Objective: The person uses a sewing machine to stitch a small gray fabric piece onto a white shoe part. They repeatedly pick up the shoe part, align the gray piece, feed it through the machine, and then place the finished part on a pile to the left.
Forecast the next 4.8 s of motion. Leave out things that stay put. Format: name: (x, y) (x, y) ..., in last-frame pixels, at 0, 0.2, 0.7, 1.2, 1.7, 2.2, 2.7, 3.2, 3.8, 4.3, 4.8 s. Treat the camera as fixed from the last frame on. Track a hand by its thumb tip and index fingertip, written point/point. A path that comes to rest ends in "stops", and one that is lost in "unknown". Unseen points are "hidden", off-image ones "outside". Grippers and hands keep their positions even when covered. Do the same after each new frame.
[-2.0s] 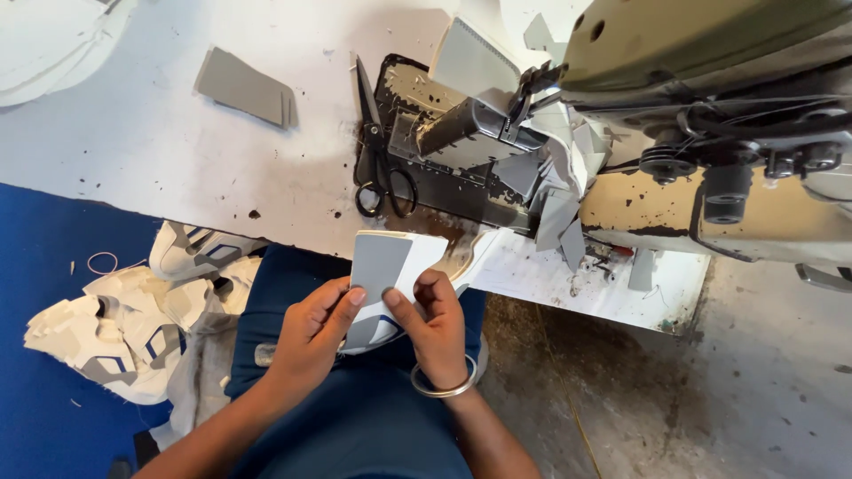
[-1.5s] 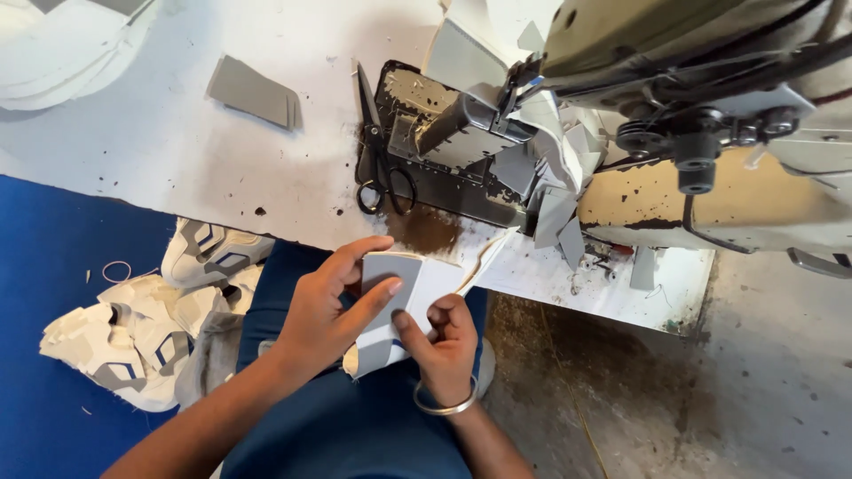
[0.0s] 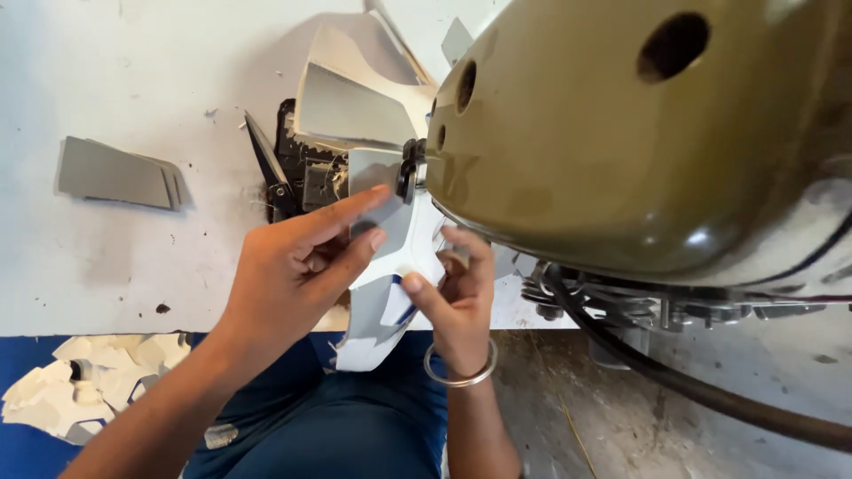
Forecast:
black scissors: (276, 184) (276, 184) (276, 184) (276, 184) (276, 184) (317, 244) (328, 245) (321, 199) (332, 191) stops
white shoe upper with gray and blue trim: (397, 263) (399, 251) (409, 227) (421, 188) (407, 108) stops
white shoe upper with gray and blue trim: (373, 82) (373, 82) (373, 82) (373, 82) (373, 82) (245, 9) outside outside stops
small gray fabric piece: (377, 190) (380, 171) (376, 141) (361, 155) (367, 129) stops
small gray fabric piece: hidden hidden hidden hidden hidden hidden hidden hidden (301, 301) (381, 316) (406, 336)
left hand: (373, 241)/(379, 191) (378, 221)/(385, 165) (391, 187)/(412, 123) (392, 199)/(376, 124) (355, 199)/(339, 147) (280, 55)/outside (238, 75)/(229, 63) (130, 150)/(35, 119) (270, 301)/(271, 272) outside outside
right hand: (408, 280)/(446, 230) (416, 262)/(442, 227) (438, 229)/(456, 196) (491, 215)/(515, 184) (494, 249)/(509, 229) (313, 296)/(334, 293) (300, 253)/(299, 266) (306, 254)/(337, 245) (285, 314)/(301, 279) (375, 328)/(377, 315) (400, 347)/(401, 331)

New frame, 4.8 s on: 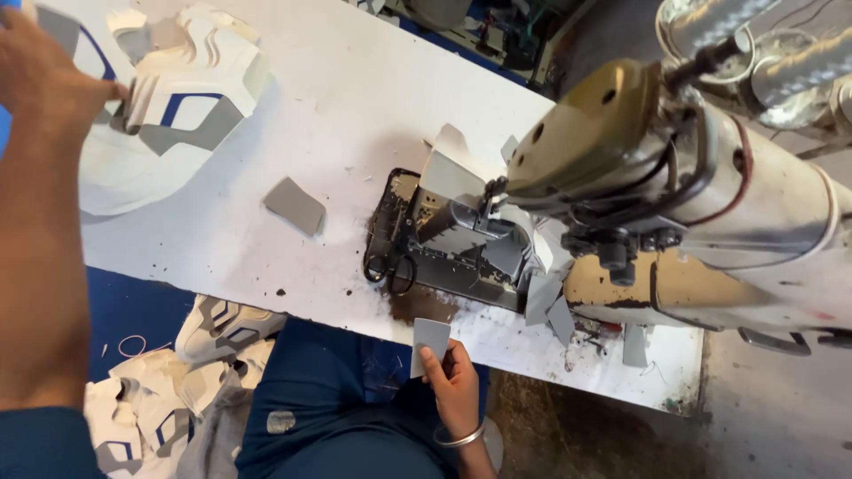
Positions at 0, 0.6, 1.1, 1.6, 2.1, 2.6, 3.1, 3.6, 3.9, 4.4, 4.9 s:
white shoe upper with gray and blue trim: (87, 73) (361, 343) (389, 345) (395, 344) (398, 356) (420, 387) (461, 367) (458, 270) (452, 266) (463, 256) (471, 242)
small gray fabric piece: (430, 346) (497, 348) (401, 330) (376, 312) (374, 330) (392, 363) (436, 332) (445, 238) (448, 224) (454, 210) (460, 196)
left hand: (133, 75)/outside (319, 333)/(311, 303) (350, 331)/(362, 309) (356, 340)/(373, 323) (358, 352)/(373, 339) (394, 372)/(396, 345) (443, 349)/(459, 323) (457, 238)/(470, 218) (452, 237)/(464, 225) (453, 232)/(463, 201) (474, 207)/(494, 183)
right hand: (425, 351)/(426, 344) (498, 358)/(495, 364) (409, 344)/(410, 327) (382, 330)/(388, 313) (385, 355)/(391, 339) (403, 396)/(414, 378) (440, 376)/(457, 360) (453, 274)/(465, 253) (453, 264)/(464, 251) (464, 272)/(484, 248) (484, 246)/(493, 233)

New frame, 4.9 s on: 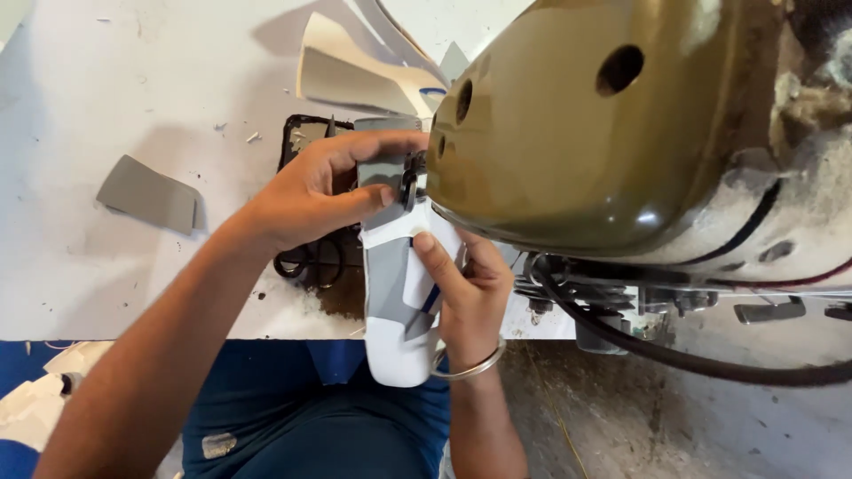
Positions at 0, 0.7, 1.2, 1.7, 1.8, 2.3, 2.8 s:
black scissors: (317, 233) (317, 233) (317, 233) (329, 245) (328, 249) (326, 255) (310, 251)
white shoe upper with gray and blue trim: (373, 69) (373, 69) (373, 69) (75, 32) outside outside outside
white shoe upper with gray and blue trim: (403, 246) (408, 183) (403, 130) stops
small gray fabric piece: (353, 82) (353, 82) (353, 82) (253, 131) (244, 130) (228, 127) (233, 105)
small gray fabric piece: (382, 170) (351, 156) (369, 150) stops
left hand: (397, 198)/(425, 150) (386, 190)/(373, 125) (268, 133)/(233, 84) (266, 102)/(242, 24) (244, 119)/(220, 72) (216, 131)/(193, 98) (208, 85)/(164, 69)
right hand: (426, 242)/(438, 216) (515, 188)/(508, 166) (296, 282)/(327, 263) (320, 308)/(346, 296) (319, 315)/(343, 301) (305, 309)/(319, 307) (294, 283)/(299, 286)

